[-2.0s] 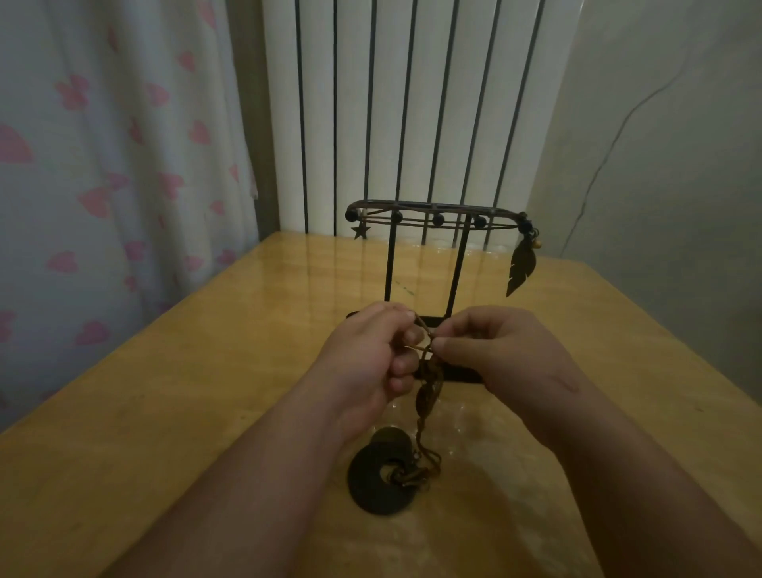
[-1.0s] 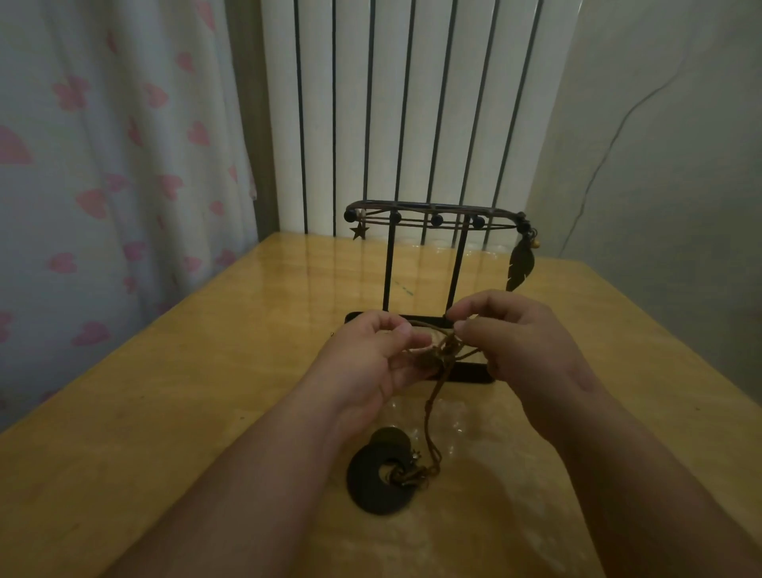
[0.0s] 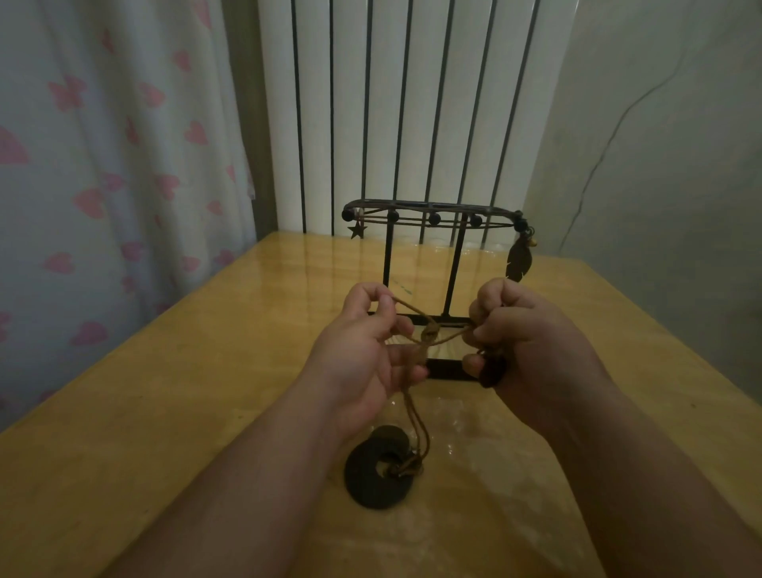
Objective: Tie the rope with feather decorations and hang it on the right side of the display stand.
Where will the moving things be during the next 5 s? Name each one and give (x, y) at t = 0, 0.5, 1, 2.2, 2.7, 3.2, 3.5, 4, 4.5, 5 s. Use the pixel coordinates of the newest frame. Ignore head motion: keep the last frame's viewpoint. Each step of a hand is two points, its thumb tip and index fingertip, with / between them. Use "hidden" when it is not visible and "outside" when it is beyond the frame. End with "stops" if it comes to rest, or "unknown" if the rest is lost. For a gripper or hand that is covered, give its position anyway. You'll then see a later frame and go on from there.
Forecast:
brown cord necklace with dark ring pendant: (411, 405) (396, 410) (405, 397) (406, 402) (422, 401) (414, 400) stops
left hand: (392, 296)/(404, 295) (417, 359)/(433, 329) (410, 303)/(442, 316) (404, 316)/(446, 339) (426, 326)/(451, 313) (440, 332)/(443, 330) (446, 345)/(439, 342) (407, 296)/(416, 320) (431, 319)/(432, 326) (420, 319)/(429, 330)
right hand: (473, 339)/(488, 320) (469, 319)/(491, 306) (478, 343)/(465, 310) (489, 301)/(459, 283) (485, 302)/(464, 292) (466, 304)/(450, 302) (449, 301)/(437, 318) (448, 313)/(445, 310) (443, 316)/(439, 307) (442, 317)/(434, 311)

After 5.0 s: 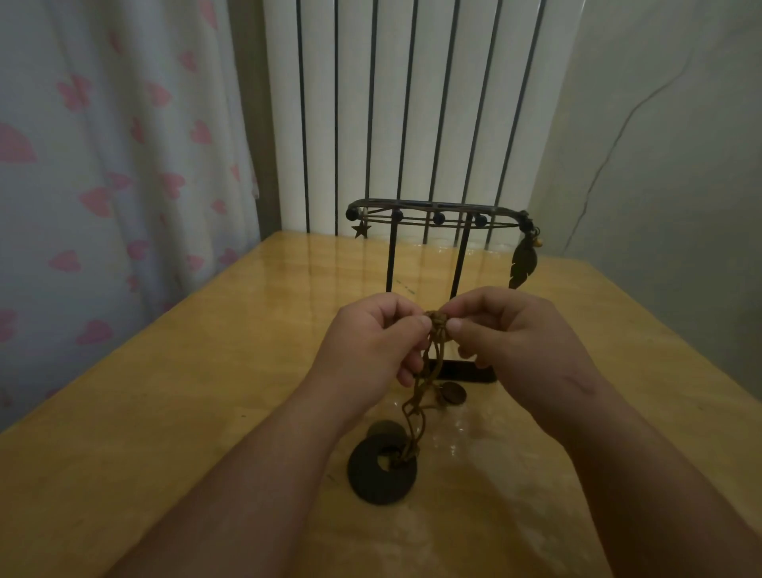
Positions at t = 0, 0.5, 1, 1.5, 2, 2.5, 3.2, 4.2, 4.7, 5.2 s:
left hand: (424, 319)/(434, 330) (424, 319)/(435, 333) (419, 318)/(434, 334) (424, 325)/(431, 337) (423, 327)/(436, 343) (417, 320)/(431, 340) (419, 317)/(435, 338) (421, 326)/(432, 347) (408, 325)/(413, 315) (410, 312)/(422, 300)
right hand: (447, 318)/(438, 312) (432, 323)/(433, 313) (447, 329)/(439, 320) (443, 326)/(440, 308) (444, 329)/(429, 317) (449, 314)/(442, 305) (435, 324)/(431, 320) (469, 338)/(459, 317) (461, 313)/(442, 315) (470, 310)/(448, 303)

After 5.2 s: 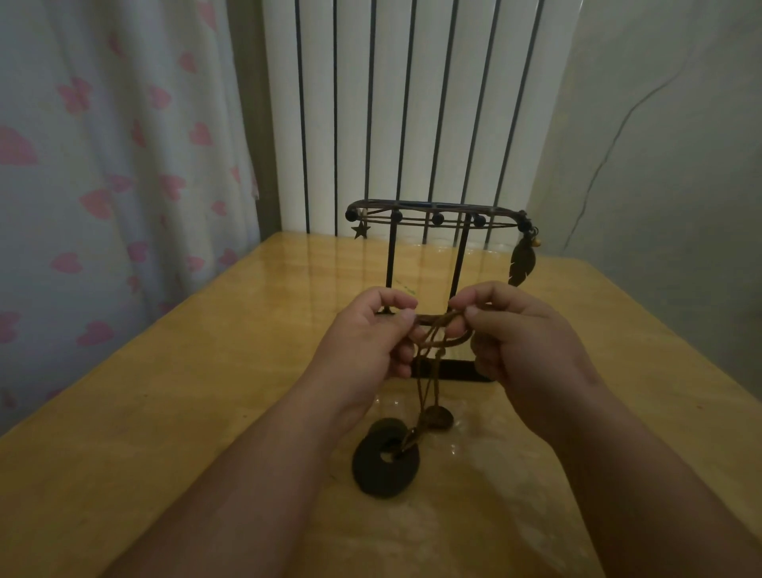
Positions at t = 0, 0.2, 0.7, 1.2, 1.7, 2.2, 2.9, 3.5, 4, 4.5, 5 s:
brown cord necklace with dark ring pendant: (424, 403) (428, 392) (420, 384) (420, 383) (409, 378) (410, 375) (435, 339) (406, 402) (403, 401) (403, 403) (418, 380)
left hand: (409, 312)/(422, 300) (400, 314)/(421, 299) (388, 306)/(394, 286) (390, 310)/(395, 295) (390, 323)/(410, 311) (383, 321)/(410, 296) (428, 335)/(435, 332) (362, 288)/(380, 306) (346, 281)/(362, 300) (380, 319)/(409, 335) (422, 332)/(440, 324)
right hand: (469, 310)/(448, 303) (471, 322)/(457, 302) (482, 322)/(477, 319) (466, 305)/(466, 330) (506, 300)/(516, 306) (530, 288)/(547, 312) (534, 297)/(543, 308) (497, 312)/(479, 317) (465, 300)/(438, 376) (517, 299)/(494, 310) (498, 286)/(471, 294)

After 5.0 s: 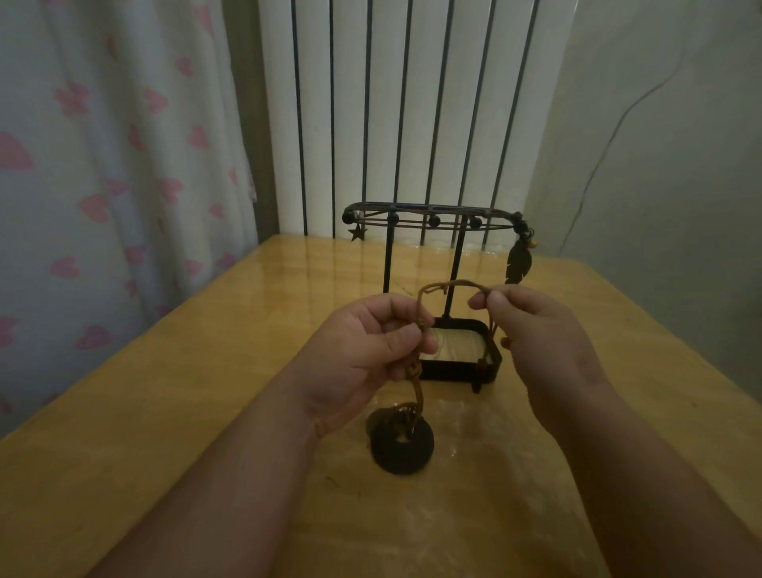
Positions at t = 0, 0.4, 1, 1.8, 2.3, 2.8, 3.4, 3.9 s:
brown cord necklace with dark ring pendant: (416, 381) (417, 388) (417, 390) (417, 400) stops
left hand: (419, 334)/(436, 326) (422, 334)/(434, 327) (411, 329)/(429, 320) (423, 331)/(435, 332) (419, 327)/(436, 339) (424, 336)/(428, 336) (422, 346)/(427, 347) (421, 338)/(429, 351)
right hand: (495, 288)/(468, 295) (466, 308)/(465, 272) (440, 307)/(435, 303) (427, 320)/(423, 326) (427, 338)/(421, 336) (425, 346)/(427, 349) (427, 352)/(428, 353) (427, 341)/(422, 342)

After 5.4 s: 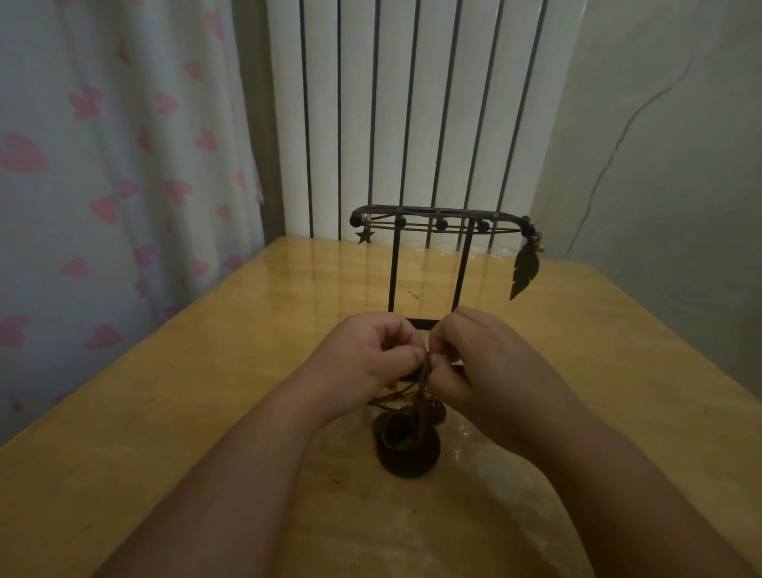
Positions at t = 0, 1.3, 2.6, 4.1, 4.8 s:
right hand: (421, 360)/(425, 358) (425, 359)/(427, 358) (423, 357)/(427, 357) (431, 342)/(434, 349) (423, 358)/(428, 358)

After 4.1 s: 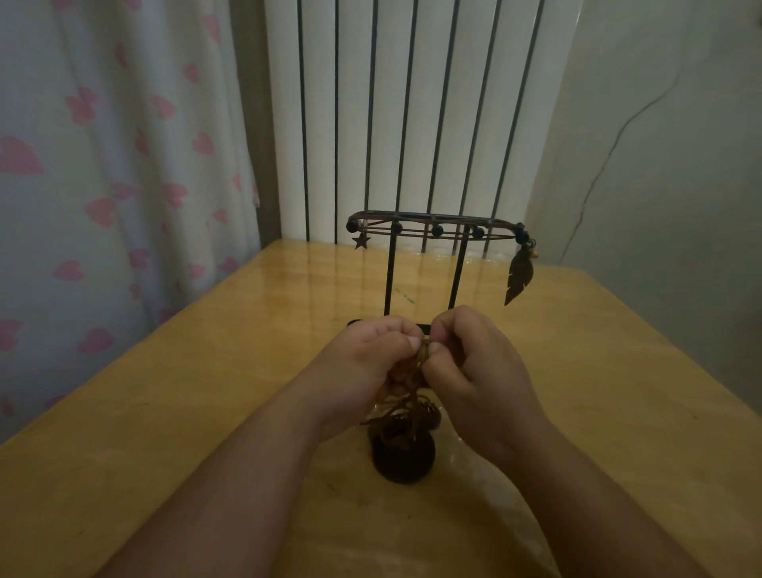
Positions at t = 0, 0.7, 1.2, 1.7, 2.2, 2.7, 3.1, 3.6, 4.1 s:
left hand: (420, 346)/(431, 358) (421, 345)/(425, 357) (423, 347)/(428, 353) (423, 343)/(429, 354) (413, 329)/(425, 342) (416, 332)/(426, 347) (411, 329)/(424, 343) (409, 330)/(420, 334) (410, 331)/(422, 334)
right hand: (426, 348)/(428, 354) (418, 363)/(423, 363) (422, 363)/(426, 360) (424, 362)/(425, 359) (430, 348)/(429, 348) (419, 353)/(416, 343) (433, 328)/(426, 334) (434, 335)/(424, 344) (430, 330)/(423, 335)

